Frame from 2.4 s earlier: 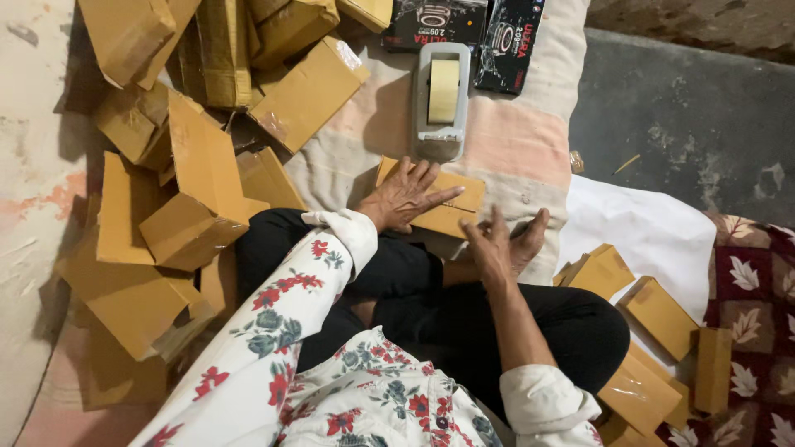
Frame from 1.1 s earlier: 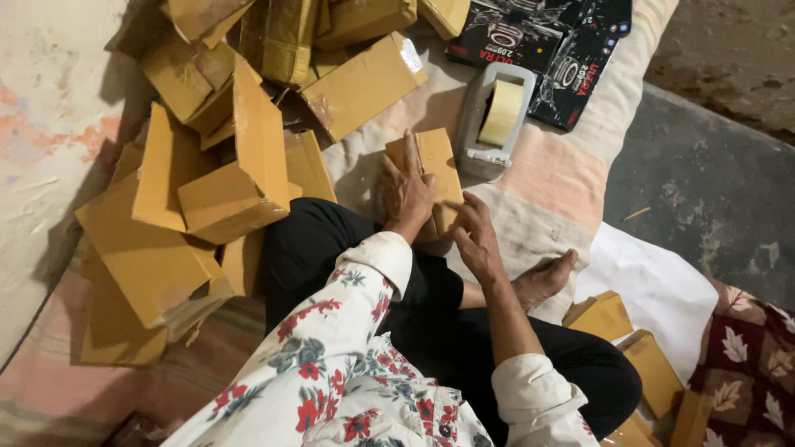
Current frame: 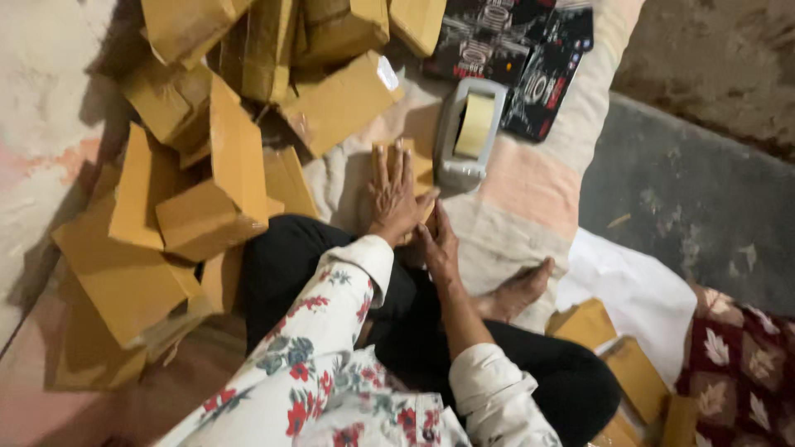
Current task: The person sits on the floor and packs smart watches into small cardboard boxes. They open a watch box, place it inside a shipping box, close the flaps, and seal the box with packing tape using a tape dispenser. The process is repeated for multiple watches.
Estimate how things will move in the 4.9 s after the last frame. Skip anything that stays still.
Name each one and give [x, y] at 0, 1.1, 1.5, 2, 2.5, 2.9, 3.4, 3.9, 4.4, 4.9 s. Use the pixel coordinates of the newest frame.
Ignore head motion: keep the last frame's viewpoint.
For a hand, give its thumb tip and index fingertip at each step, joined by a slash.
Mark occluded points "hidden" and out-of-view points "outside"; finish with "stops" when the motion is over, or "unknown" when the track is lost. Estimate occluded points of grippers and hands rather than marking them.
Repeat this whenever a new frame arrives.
small brown cardboard shipping box: [404, 189] [404, 185] [404, 186] [401, 186] [397, 183] [410, 183] [406, 183] [411, 187] [430, 211] [440, 224]
strip of clear packing tape: hidden hidden [460, 181] [453, 191] [450, 202] [422, 192] [410, 188] [407, 184] [425, 213] hidden
left hand: [439, 194]/[408, 150] [448, 238]/[443, 170] [434, 189]/[443, 174] [460, 182]/[439, 183] [452, 192]/[438, 183] [434, 186]/[425, 186] [419, 182]/[409, 179] [413, 171]/[391, 130] [422, 198]/[381, 191] [431, 207]/[399, 195]
right hand: [418, 229]/[439, 202] [469, 143]/[479, 153] [463, 189]/[456, 195] [452, 201]/[447, 203] [447, 204]/[450, 200] [426, 205]/[450, 202] [410, 189]/[425, 200] [417, 209]/[450, 222] [457, 229]/[475, 237] [470, 203]/[489, 208]

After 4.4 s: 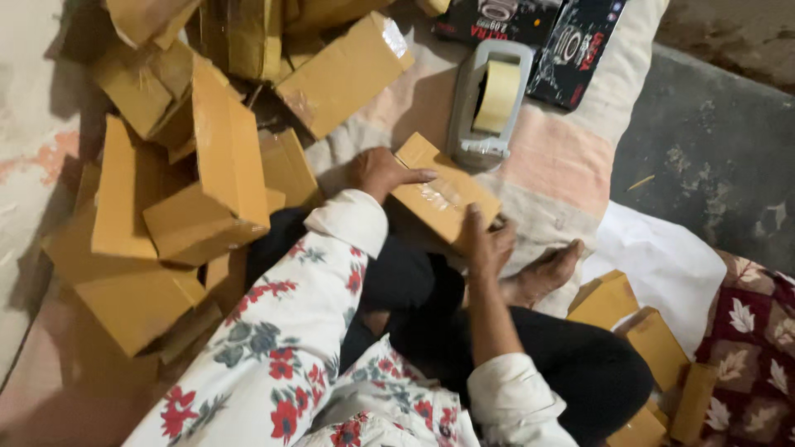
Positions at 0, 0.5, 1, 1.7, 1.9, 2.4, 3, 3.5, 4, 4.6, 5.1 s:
small brown cardboard shipping box: [445, 191] [457, 205] [459, 224] [469, 213] [473, 213] [480, 224] [481, 214] [483, 218] stops
left hand: [436, 178]/[392, 171] [446, 187]/[411, 174] [460, 174]/[430, 167] [482, 198]/[472, 172] [481, 224]/[490, 176] [451, 233]/[480, 182] [477, 235]/[509, 189] [464, 249]/[491, 186] [452, 241]/[477, 176] [449, 248]/[490, 189] [455, 250]/[491, 184]
right hand: [474, 209]/[494, 216] [488, 180]/[508, 185] [476, 182]/[490, 191] [489, 190]/[503, 193] [492, 196]/[505, 197] [451, 241]/[484, 196] [472, 243]/[517, 195] [471, 233]/[498, 188] [458, 247]/[481, 195] [461, 262]/[447, 209] [454, 259]/[446, 208]

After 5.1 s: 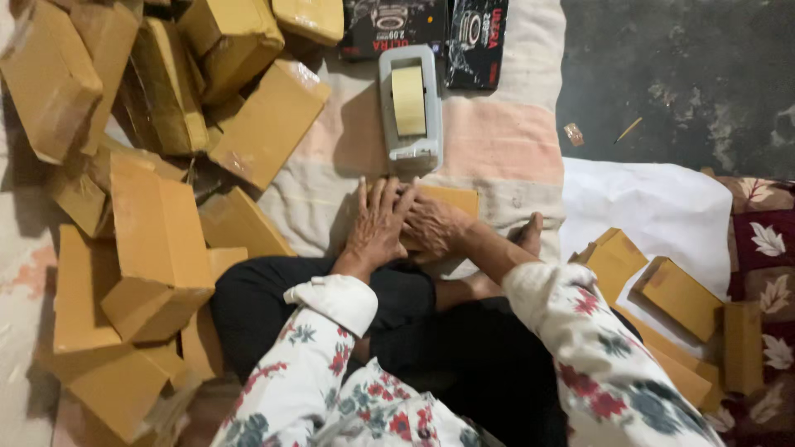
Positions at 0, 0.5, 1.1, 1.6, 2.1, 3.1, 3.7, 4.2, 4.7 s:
small brown cardboard shipping box: [425, 220] [422, 214] [426, 209] [419, 200] [428, 199] [429, 210] [442, 195] [436, 216] [409, 278]
left hand: [408, 254]/[412, 180] [432, 219]/[438, 174] [425, 249]/[426, 170] [419, 213]/[422, 180] [404, 184]/[380, 161] [381, 177]/[372, 193] [377, 199]/[393, 220] [394, 186]/[388, 193] [426, 224]/[409, 188]
right hand: [407, 264]/[382, 216] [434, 217]/[447, 176] [434, 249]/[439, 172] [432, 220]/[428, 188] [444, 182]/[459, 167] [379, 220]/[403, 186] [435, 215]/[454, 230] [494, 201]/[513, 186] [398, 272]/[405, 207]

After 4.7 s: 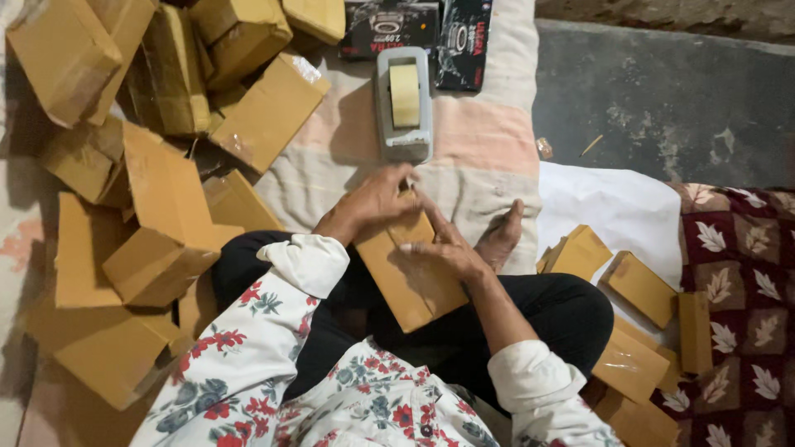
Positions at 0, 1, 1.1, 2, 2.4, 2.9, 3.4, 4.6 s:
small brown cardboard shipping box: [411, 263] [446, 236] [495, 246] [618, 378] stops
black ULTRA watch box lid: [462, 42] [462, 42] [462, 42] [462, 42] [462, 42] [457, 32] [390, 148] [379, 197]
left hand: [435, 205]/[420, 176] [451, 225]/[431, 197] [482, 237]/[460, 199] [368, 228]/[359, 211] [376, 220]/[367, 209] [372, 215]/[362, 206] [375, 189]/[358, 152] [398, 207]/[372, 191]
right hand: [407, 248]/[414, 194] [458, 253]/[463, 221] [508, 269]/[517, 242] [666, 308]/[685, 303] [503, 130]/[510, 128] [469, 68]/[472, 76] [418, 203]/[432, 186] [397, 224]/[387, 210]

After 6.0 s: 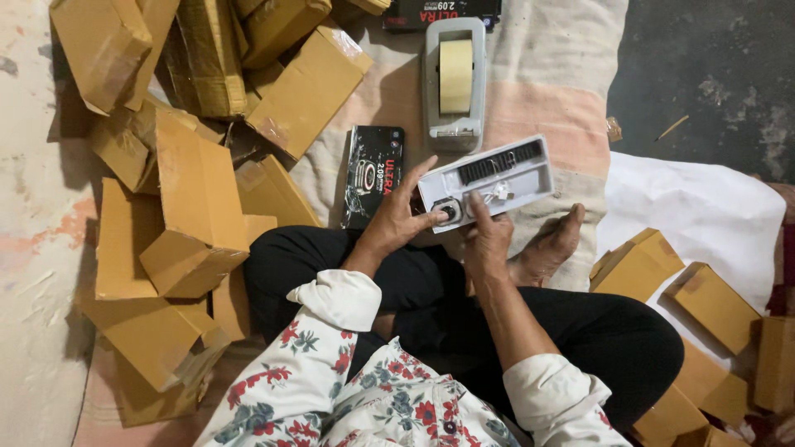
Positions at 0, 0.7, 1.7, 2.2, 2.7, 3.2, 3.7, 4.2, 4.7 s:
white watch box tray with smartwatch: [486, 184] [448, 182] [448, 194] [458, 168] [485, 171] [487, 167] [486, 167] [479, 168] [478, 170]
left hand: [446, 219]/[431, 155] [388, 159]/[396, 147] [401, 157]/[393, 172] [391, 159]/[409, 170] [402, 192]/[338, 152] [397, 197]/[342, 154] [396, 195]/[341, 151] [390, 193]/[341, 150] [384, 194]/[343, 151]
right hand: [474, 192]/[475, 191] [485, 194]/[483, 192] [508, 182]/[494, 200] [483, 191]/[491, 183] [498, 188]/[492, 186] [498, 186]/[493, 185] [496, 189]/[492, 184] [489, 188]/[483, 186] [488, 188]/[483, 186]

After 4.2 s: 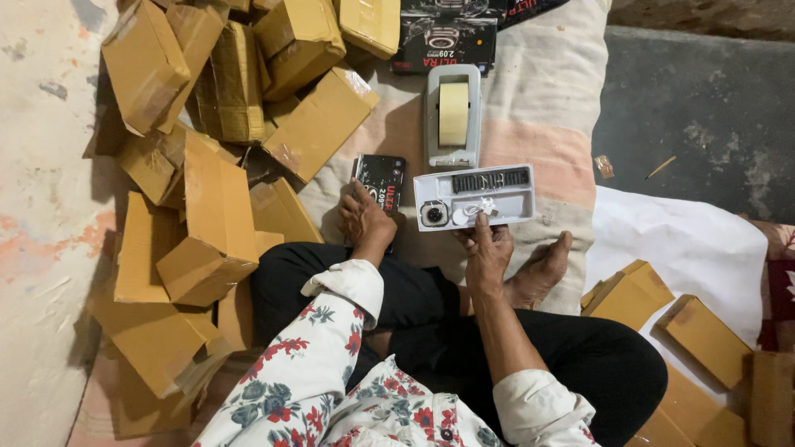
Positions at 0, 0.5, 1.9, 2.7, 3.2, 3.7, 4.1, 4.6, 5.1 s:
black ULTRA watch box lid: [376, 199] [378, 200] [377, 200] [408, 202] [441, 207] [450, 221] [454, 219] [444, 218] [437, 209]
white watch box tray with smartwatch: [475, 197] [473, 199] [475, 198] [443, 218] hidden hidden hidden hidden hidden
left hand: [393, 220]/[349, 180] [387, 222]/[351, 182] [395, 222]/[350, 181] [412, 216]/[413, 177] [445, 251]/[414, 183] [436, 263]/[444, 198] [411, 214]/[413, 210] [402, 210]/[395, 207] [391, 202]/[383, 192]
right hand: [484, 216]/[479, 214] [483, 215]/[478, 214] [484, 215]/[480, 212] [463, 221]/[454, 213] [458, 223]/[449, 229] [456, 229]/[450, 233] [469, 224]/[458, 235] [494, 218]/[500, 206] [463, 227]/[477, 201]

